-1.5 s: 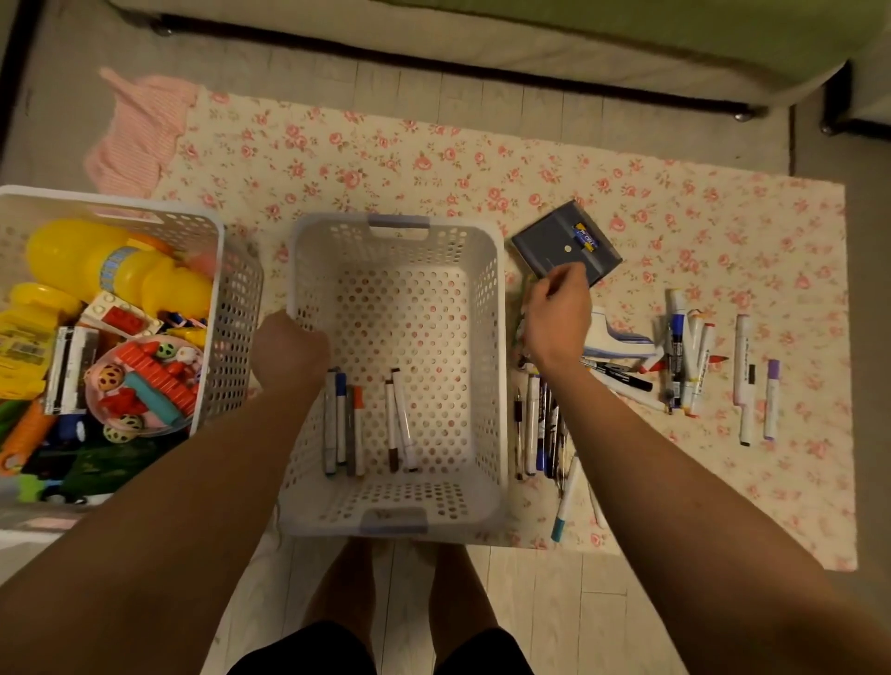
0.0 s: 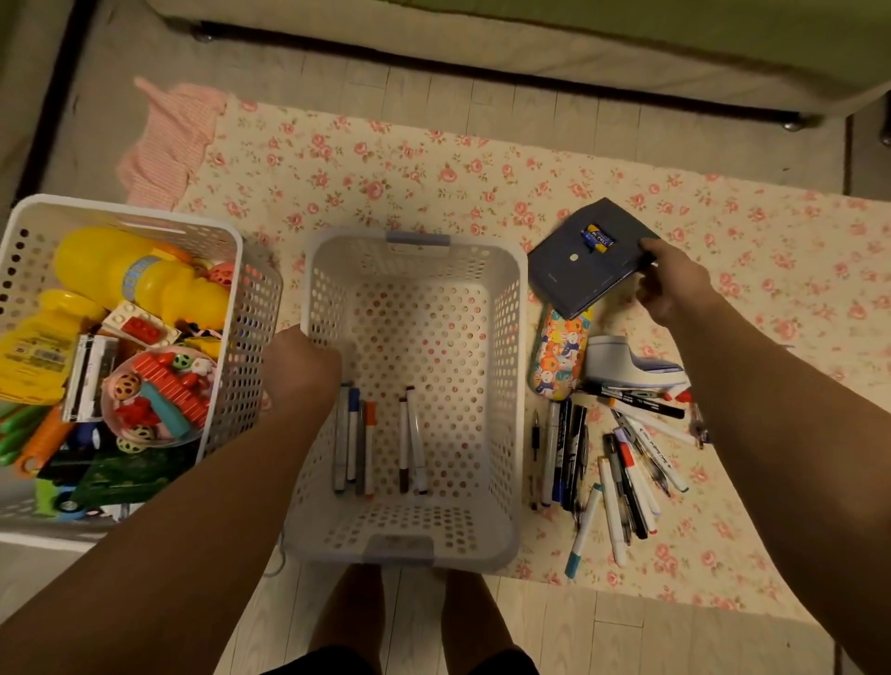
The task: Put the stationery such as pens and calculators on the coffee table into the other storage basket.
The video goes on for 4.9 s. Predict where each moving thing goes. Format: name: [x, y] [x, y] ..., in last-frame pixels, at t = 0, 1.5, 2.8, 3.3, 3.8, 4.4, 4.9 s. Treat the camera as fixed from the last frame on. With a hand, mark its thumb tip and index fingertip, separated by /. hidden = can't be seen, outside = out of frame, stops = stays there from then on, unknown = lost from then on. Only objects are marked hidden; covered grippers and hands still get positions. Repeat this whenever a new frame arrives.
calculator: [590, 256] [408, 330] [443, 350] stops
white marker and black pen bunch: [544, 454] [544, 454] [550, 455] [554, 435] [554, 435] [601, 364] [440, 445]
left hand: [313, 353]/[306, 347] [319, 350]/[305, 342] [330, 368]/[326, 367] [332, 368]/[326, 367] [329, 367]/[321, 365] stops
right hand: [640, 245]/[641, 254] [448, 369]/[443, 355] [540, 444]/[547, 458] [544, 432]/[551, 431] [551, 445]/[557, 444] [586, 376]/[578, 372] [439, 462]/[442, 442]

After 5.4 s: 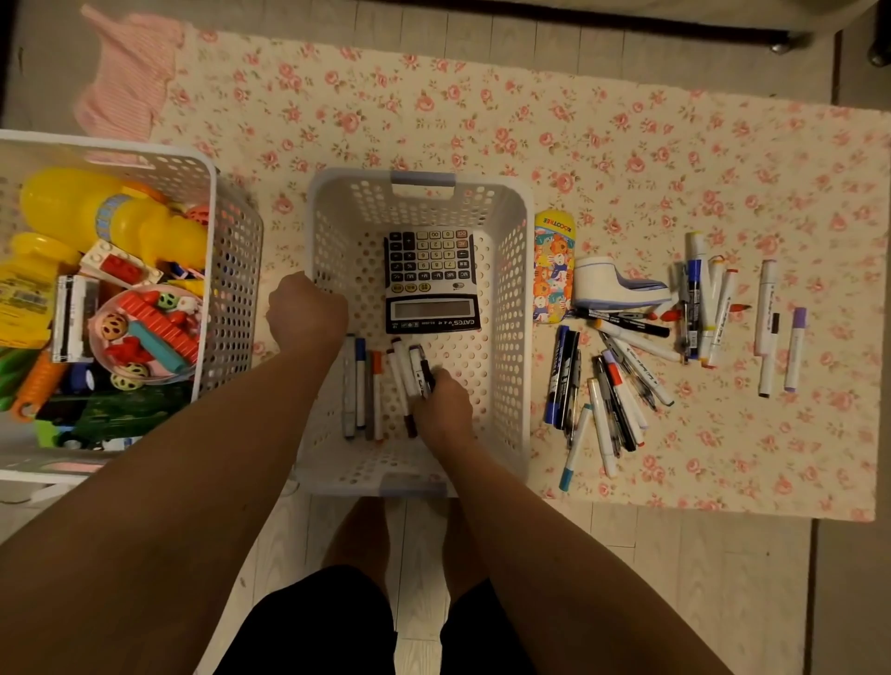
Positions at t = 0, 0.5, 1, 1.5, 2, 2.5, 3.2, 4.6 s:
white perforated basket with grey handles: [418, 331] [417, 333] [415, 334] [414, 334] [415, 334] [415, 333] [419, 334] [445, 335]
white marker and black pen bunch: [423, 379] [440, 391] stops
black and blue marker bunch: [562, 377] [562, 377] [570, 378] [567, 354] [570, 357] [602, 289] [441, 366] [486, 397]
left hand: [315, 298]/[312, 299] [313, 297]/[311, 297] [318, 298]/[314, 299] [318, 299]/[314, 299] [317, 298]/[311, 300] [314, 297]/[310, 298] [319, 297]/[308, 291] [346, 306]/[335, 301]
right hand: [415, 396]/[419, 377] [490, 285]/[479, 278] [574, 339]/[576, 345] [544, 354]/[558, 359] [555, 370]/[567, 374] [580, 304]/[583, 306] [433, 371]/[444, 369] [569, 384]/[566, 393]

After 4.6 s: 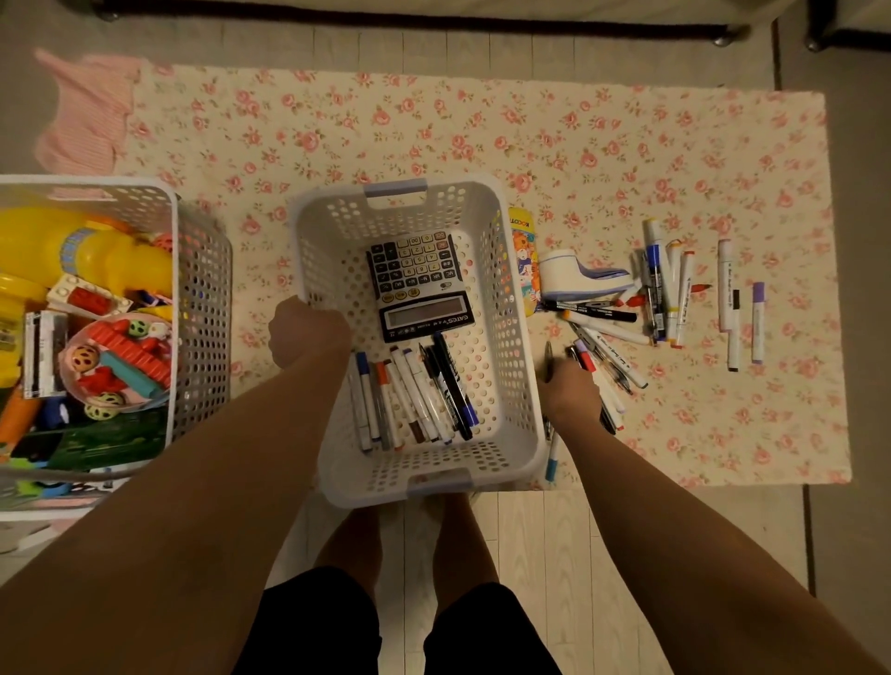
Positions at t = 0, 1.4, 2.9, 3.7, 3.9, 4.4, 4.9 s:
white perforated basket with grey handles: [418, 338] [417, 339] [434, 359] stops
teal-capped marker and clear pen bunch: [551, 411] [578, 293] [503, 406] stops
white marker: [584, 432] [584, 432] [584, 432] [574, 384] [569, 385] [573, 380] [580, 350]
left hand: [316, 318]/[306, 314] [316, 316]/[303, 313] [334, 339]/[326, 341] [335, 339]/[326, 338] [340, 337]/[319, 335] stops
right hand: [544, 376]/[542, 385] [569, 297]/[566, 307] [586, 273]/[583, 280] [564, 398]/[579, 397] [581, 394]/[595, 393] [567, 398]/[575, 402] [580, 369]/[583, 378]

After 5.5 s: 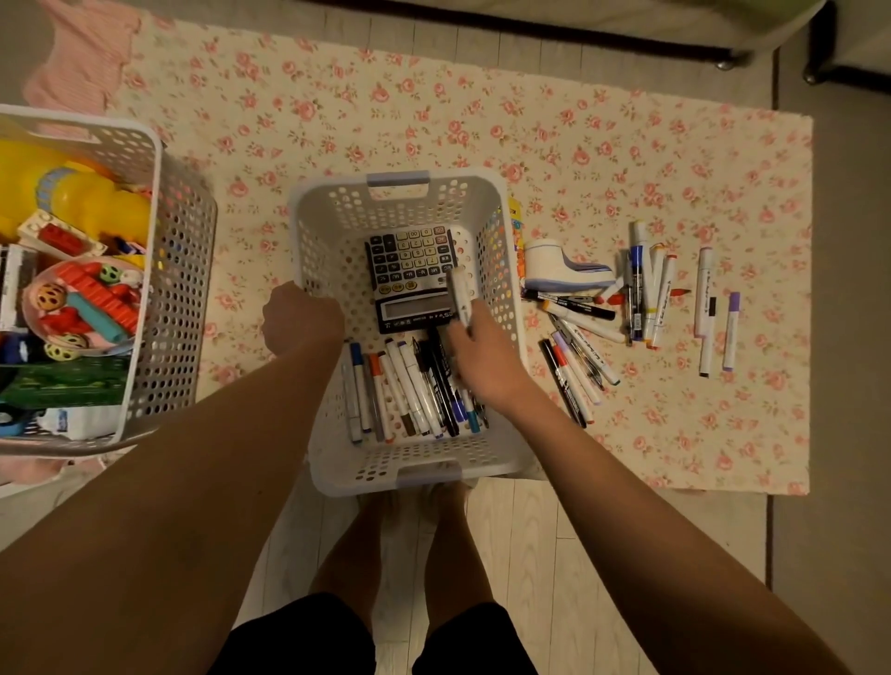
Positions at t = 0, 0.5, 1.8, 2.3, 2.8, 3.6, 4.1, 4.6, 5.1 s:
white perforated basket with grey handles: [414, 330] [413, 330] [417, 329] [416, 331] [419, 332] [416, 328] [418, 327] [443, 336] [448, 333]
colorful cartoon pencil case: [518, 244] [518, 244] [518, 244] [513, 215] [549, 136] [359, 280] [354, 276] [383, 284] [383, 284]
white marker: [461, 296] [462, 378] [481, 392] stops
black and red-capped marker bunch: [567, 381] [567, 381] [567, 381] [567, 381] [567, 381] [567, 381] [567, 381] [567, 381] [567, 362]
left hand: [312, 306]/[302, 302] [312, 306]/[304, 303] [312, 302]/[309, 303] [312, 303]/[313, 302] [314, 301]/[300, 298] [325, 297]/[300, 286] [327, 289]/[305, 288] [360, 296]/[341, 293] [361, 305]/[349, 300]
right hand: [450, 318]/[448, 317] [457, 388]/[462, 380] [519, 220]/[522, 224] [509, 229]/[514, 230] [549, 96]/[569, 103] [336, 240]/[360, 249] [347, 248]/[361, 249] [586, 213]/[574, 217] [563, 374]/[561, 368]

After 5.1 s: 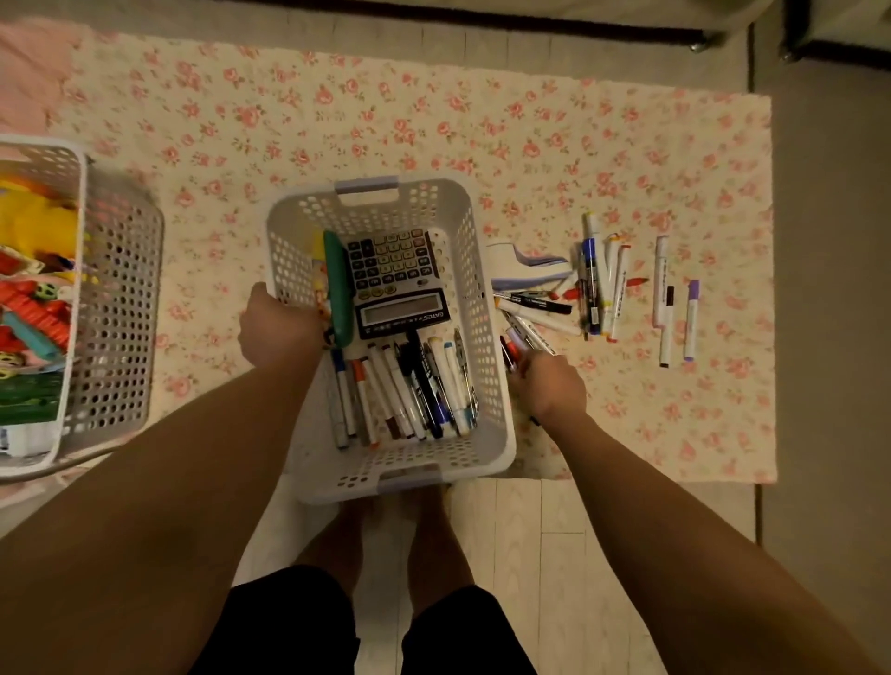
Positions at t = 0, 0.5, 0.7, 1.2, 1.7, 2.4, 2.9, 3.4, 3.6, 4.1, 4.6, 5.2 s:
black and red-capped marker bunch: [512, 359] [519, 344] [517, 342] [514, 344] [449, 273] [445, 353] [433, 377] stops
black and white marker bunch: [537, 309] [537, 309] [537, 309] [537, 309] [537, 309] [537, 309] [527, 305] [516, 302] [516, 304] [517, 301] [516, 302] [423, 276]
right hand: [515, 371]/[515, 365] [514, 361]/[527, 354] [514, 361]/[528, 353] [516, 360]/[523, 363] [447, 285]/[450, 289] [449, 389]/[463, 362] [512, 232]/[517, 247] [526, 311]/[536, 314] [526, 315]/[535, 310] [518, 316]/[527, 300] [514, 311]/[524, 300] [417, 294]/[408, 302]

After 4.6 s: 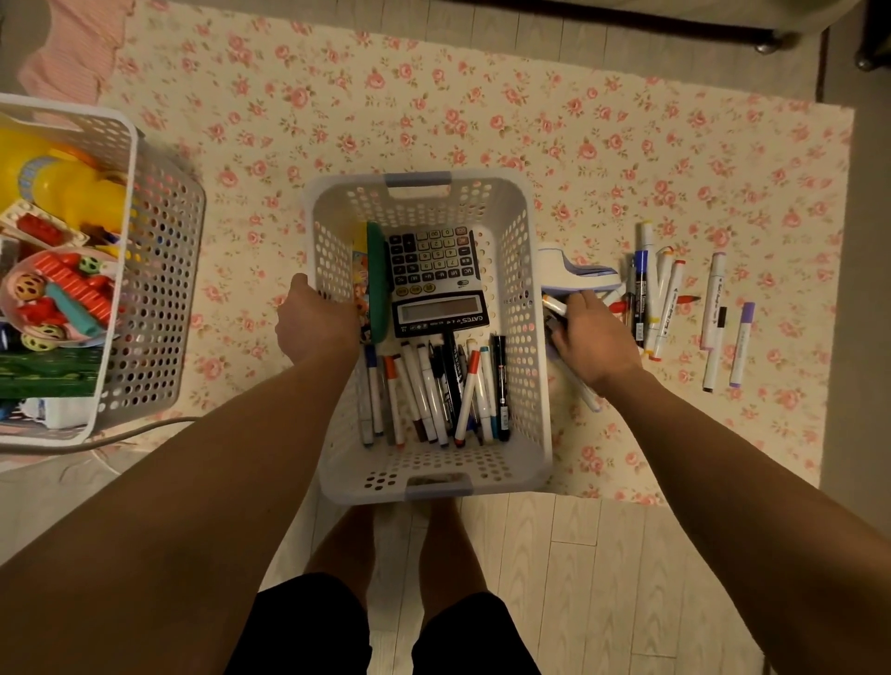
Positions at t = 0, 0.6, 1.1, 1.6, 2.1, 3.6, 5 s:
black and white marker bunch: [560, 312] [474, 282] [388, 383] [377, 398] stops
lilac marker and pen bunch: [579, 381] [579, 381] [579, 381] [579, 381] [579, 381] [578, 328] [396, 385]
right hand: [556, 321]/[568, 310] [464, 299]/[454, 307] [386, 392]/[389, 378] [408, 307]/[399, 317] [567, 280]/[565, 291] [574, 332]/[588, 328] [397, 362]/[408, 368]

